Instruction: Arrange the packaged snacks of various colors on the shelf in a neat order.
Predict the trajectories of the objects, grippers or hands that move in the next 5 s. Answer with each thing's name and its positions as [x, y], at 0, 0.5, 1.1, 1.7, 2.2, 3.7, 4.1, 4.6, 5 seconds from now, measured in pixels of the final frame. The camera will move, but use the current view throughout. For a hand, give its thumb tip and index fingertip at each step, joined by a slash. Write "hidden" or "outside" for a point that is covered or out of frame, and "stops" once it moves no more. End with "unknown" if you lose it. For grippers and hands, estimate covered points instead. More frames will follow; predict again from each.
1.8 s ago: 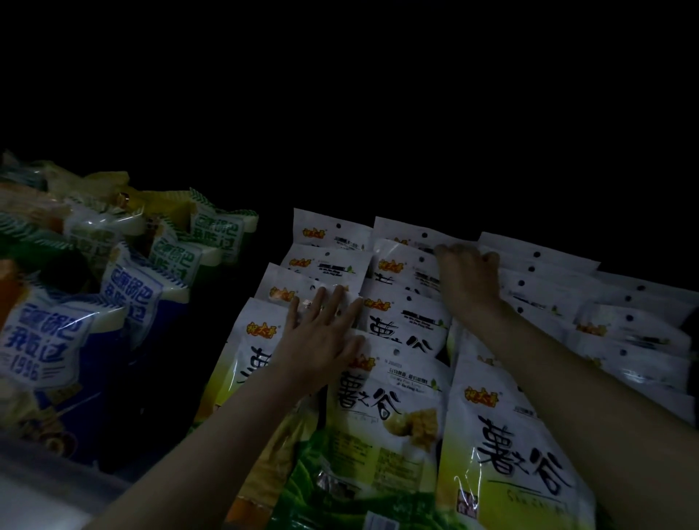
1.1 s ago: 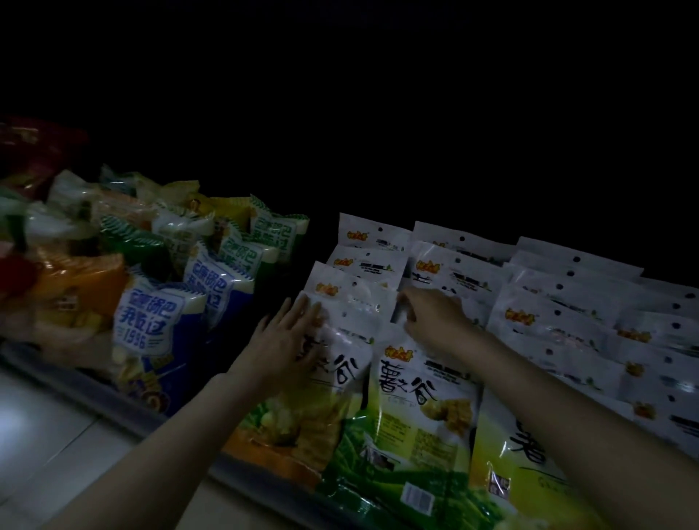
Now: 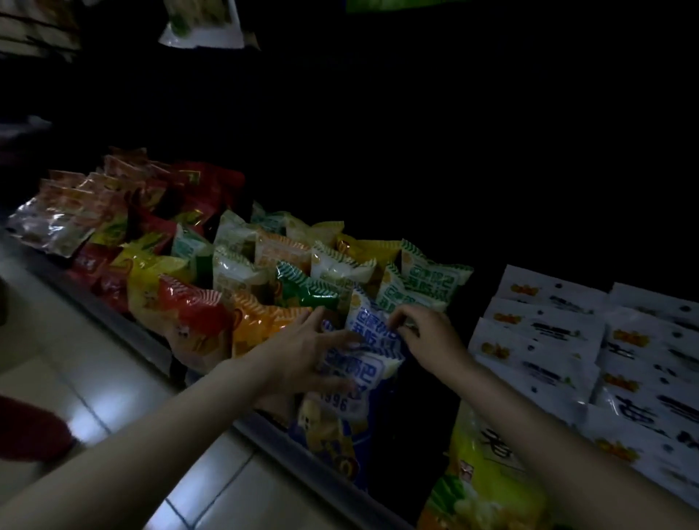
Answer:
left hand: [353, 382]/[364, 330] [374, 340]/[399, 306] [364, 316]/[396, 286] [281, 289]/[294, 260] [241, 343]/[256, 284] [151, 312]/[165, 251] [171, 311]/[195, 268] [160, 305]/[184, 261] [65, 270]/[92, 232]
right hand: [398, 320]/[390, 325] [412, 313]/[409, 286] [418, 281]/[418, 271] [334, 266]/[336, 241] [325, 298]/[298, 276] [178, 320]/[171, 275] [203, 321]/[192, 279] [182, 328]/[189, 280] [118, 251]/[148, 238]

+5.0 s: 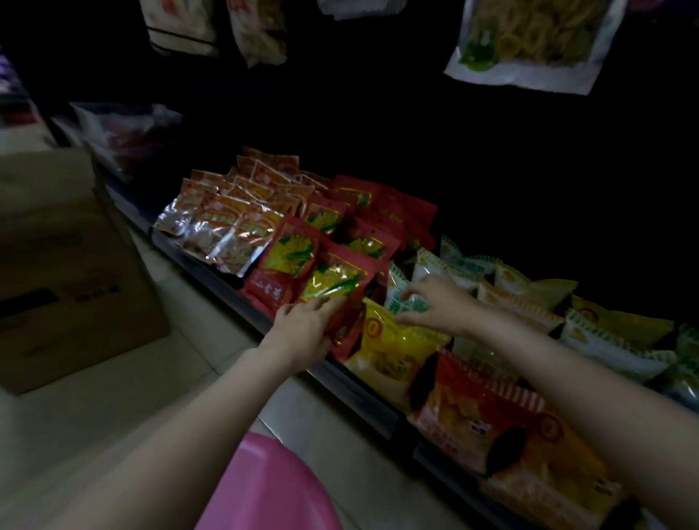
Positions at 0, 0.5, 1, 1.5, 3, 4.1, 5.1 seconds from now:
red snack packet with yellow-green picture: hidden hidden hidden hidden [372, 227] [387, 230] [403, 231]
left hand: [329, 333]/[346, 287] [314, 289]/[322, 251] [335, 260]/[342, 227] [329, 245]/[334, 242] [344, 261]/[358, 223] [374, 246]/[384, 224] [381, 237]/[389, 210]
right hand: [388, 319]/[398, 297] [359, 279]/[365, 253] [361, 257]/[365, 257] [350, 253]/[350, 247] [382, 242]/[377, 239] [411, 231]/[407, 231] [430, 222]/[424, 216]

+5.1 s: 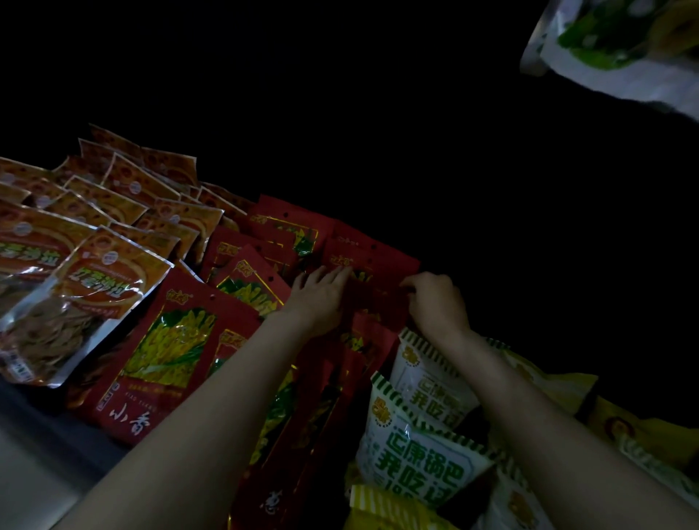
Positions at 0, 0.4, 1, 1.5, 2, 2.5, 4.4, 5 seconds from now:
red snack packet with yellow-green picture: [162, 355] [162, 355] [162, 355] [162, 355] [162, 355] [162, 355] outside [119, 354]
red snack packet with yellow-green picture: [371, 295] [352, 282] [357, 285] [345, 284] [353, 281] stops
left hand: [337, 303]/[348, 260] [316, 275]/[321, 259] [325, 282]/[334, 278] [320, 278]/[324, 277] [312, 274]/[319, 253] [318, 258]/[320, 243] outside [92, 332]/[80, 322]
right hand: [414, 287]/[402, 273] [382, 250]/[367, 239] [390, 290]/[374, 258] [350, 270]/[346, 248] [385, 273]/[384, 265] [379, 261]/[376, 254] [2, 464]/[26, 343] [167, 330]/[189, 319]

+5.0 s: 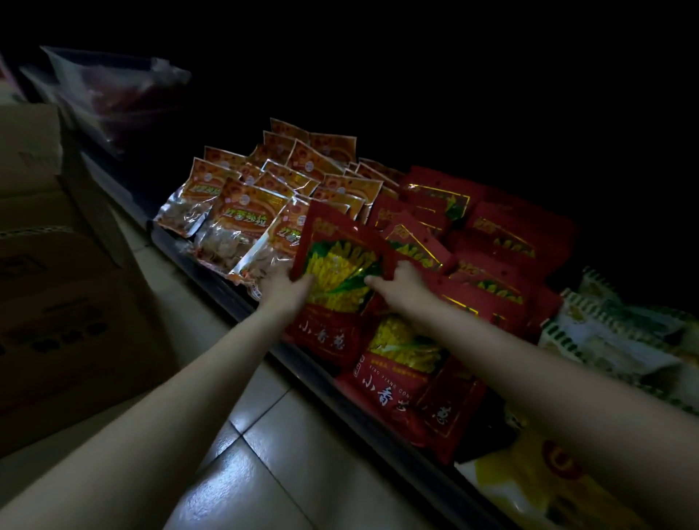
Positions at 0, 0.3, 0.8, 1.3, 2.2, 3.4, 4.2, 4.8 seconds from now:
red snack packet with yellow-green picture: [336, 284] [341, 286] [342, 286] [347, 295] [357, 299] [357, 299] [357, 299] hidden
red snack packet with yellow-green picture: [402, 352] [402, 352] [402, 352] [402, 352] [402, 352] [412, 351] [447, 274] [326, 313]
red snack packet with yellow-green picture: [415, 249] [415, 249] [399, 232] [384, 244] hidden hidden hidden hidden
left hand: [318, 268]/[300, 264] [334, 339]/[320, 279] [345, 337]/[327, 262] [343, 341]/[335, 276] [382, 251]/[396, 223] [401, 266]/[412, 240] [369, 298]/[373, 247] unknown
right hand: [365, 271]/[374, 266] [369, 256]/[376, 243] [389, 247]/[381, 241] [409, 233]/[397, 228] [420, 217]/[409, 206] [445, 295]/[445, 288] [467, 201]/[468, 190] [374, 260]/[364, 255]

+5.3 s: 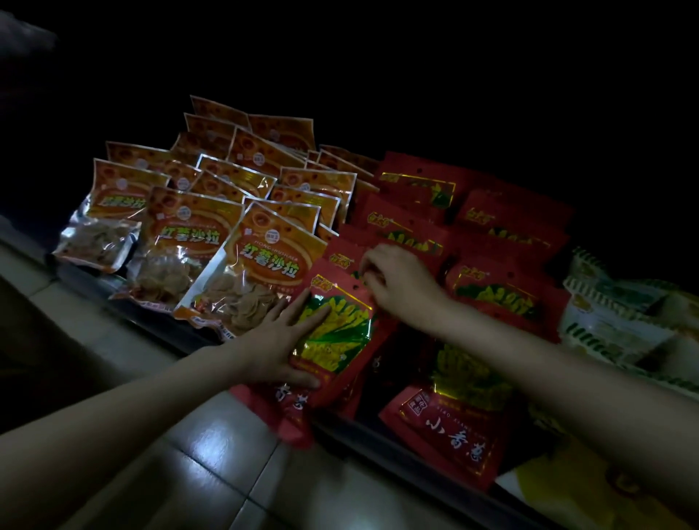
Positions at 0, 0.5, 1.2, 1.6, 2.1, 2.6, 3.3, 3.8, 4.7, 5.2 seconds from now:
red snack packet with yellow-green picture: [322, 344] [320, 343] [353, 324] [376, 297] [363, 325] [361, 331] [365, 328] [359, 327] [354, 337] [354, 337]
left hand: [324, 389]/[330, 300] [277, 434]/[316, 330] [312, 387]/[330, 310] [344, 360]/[365, 286] [322, 379]/[353, 314] [310, 400]/[340, 310] [334, 389]/[355, 308] [381, 291]/[378, 240] [390, 240]/[393, 196] [375, 222]/[377, 175]
right hand: [364, 273]/[361, 269] [321, 399]/[334, 312] [320, 402]/[333, 311] [355, 368]/[367, 281] [349, 397]/[356, 315] [359, 400]/[349, 314] [348, 399]/[351, 304] [404, 293]/[411, 251] [462, 218]/[469, 196] [434, 216]/[416, 208]

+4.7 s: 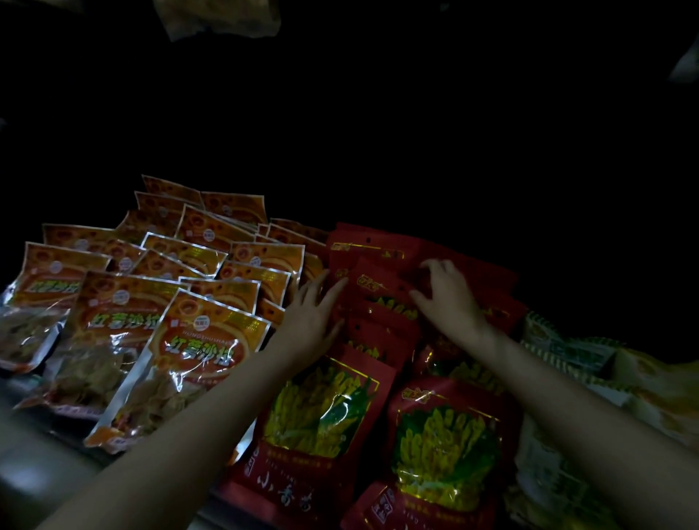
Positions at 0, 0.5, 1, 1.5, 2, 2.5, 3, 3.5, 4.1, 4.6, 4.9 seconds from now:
red snack packet with yellow-green picture: [355, 268] [355, 268] [370, 271] [363, 270] [379, 256] [372, 261] [370, 266] [383, 269] [381, 264] [384, 279] [380, 282]
left hand: [342, 314]/[342, 269] [325, 297]/[324, 250] [336, 294]/[345, 262] [338, 286]/[353, 272] [337, 287]/[345, 271] [347, 272]/[326, 222] [331, 256]/[328, 224] [350, 258]/[357, 237] [362, 251]/[357, 234] [356, 270]/[345, 261] [358, 267]/[345, 256]
right hand: [411, 287]/[417, 265] [385, 287]/[367, 279] [397, 269]/[391, 259] [378, 252]/[381, 239] [429, 254]/[418, 246] [425, 264]/[403, 244] [419, 271]/[401, 243] [413, 278]/[414, 275] [410, 271]/[401, 231] [417, 256]/[421, 248] [408, 309]/[403, 286]

